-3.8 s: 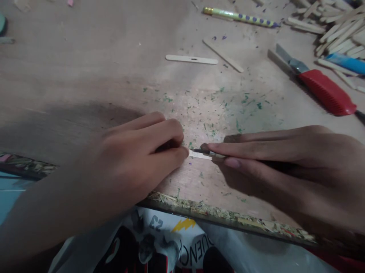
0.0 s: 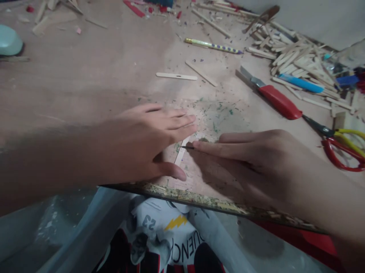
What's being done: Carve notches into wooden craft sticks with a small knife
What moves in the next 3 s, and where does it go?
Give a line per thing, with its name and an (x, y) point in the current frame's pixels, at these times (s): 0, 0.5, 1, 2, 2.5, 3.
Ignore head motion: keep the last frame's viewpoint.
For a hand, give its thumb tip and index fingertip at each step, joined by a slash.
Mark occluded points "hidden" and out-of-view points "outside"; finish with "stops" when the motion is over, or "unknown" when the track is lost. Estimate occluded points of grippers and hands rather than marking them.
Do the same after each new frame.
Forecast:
slim craft knife with olive handle: (220, 155) (222, 152) (222, 153) (221, 155) (218, 163) hidden
left hand: (186, 168)/(194, 130) (181, 170)/(192, 129) (182, 172)/(192, 128) (180, 170)/(184, 130) stops
right hand: (200, 173)/(194, 169) (204, 165)/(188, 162) (202, 207)/(194, 184) (206, 158)/(204, 168) (209, 168)/(213, 178) unknown

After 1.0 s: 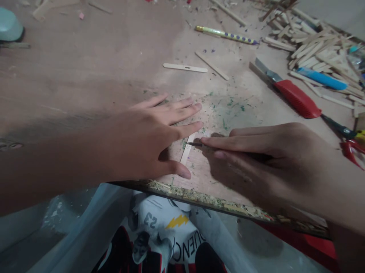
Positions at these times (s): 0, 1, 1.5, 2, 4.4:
slim craft knife with olive handle: (232, 152) (232, 156) (230, 164) hidden (229, 162)
left hand: (187, 171)/(199, 125) (185, 169)/(191, 127) (187, 167)/(189, 126) (187, 165)/(192, 125) (186, 169)/(194, 126)
right hand: (208, 209)/(200, 184) (216, 158)/(211, 168) (220, 169)/(222, 179) unknown

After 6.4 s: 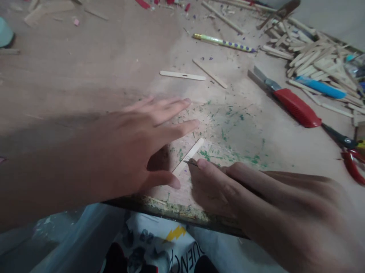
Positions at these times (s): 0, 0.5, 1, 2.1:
slim craft knife with olive handle: (227, 183) (228, 179) (230, 176) (227, 177)
left hand: (182, 173)/(195, 127) (157, 146)/(163, 160) unknown

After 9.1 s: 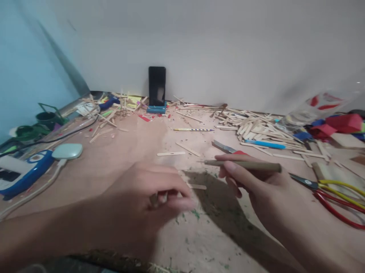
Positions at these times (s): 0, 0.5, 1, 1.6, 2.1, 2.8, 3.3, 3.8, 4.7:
slim craft knife with olive handle: (242, 165) (227, 172) (222, 176) (217, 181) (218, 181) (217, 180) (221, 182) stops
flat wooden craft stick: (193, 187) (191, 191) (190, 190) (187, 196) stops
left hand: (196, 197)/(182, 212) (178, 181)/(178, 190) (180, 185)/(182, 192) (182, 193)/(178, 202) (178, 194)/(173, 205) stops
right hand: (219, 158)/(216, 167) (207, 167)/(219, 185) (200, 174)/(213, 190) (197, 176)/(210, 191) (201, 174)/(211, 188) (199, 176)/(210, 190) (201, 178)/(212, 191) (202, 175)/(211, 187) (204, 174)/(211, 190)

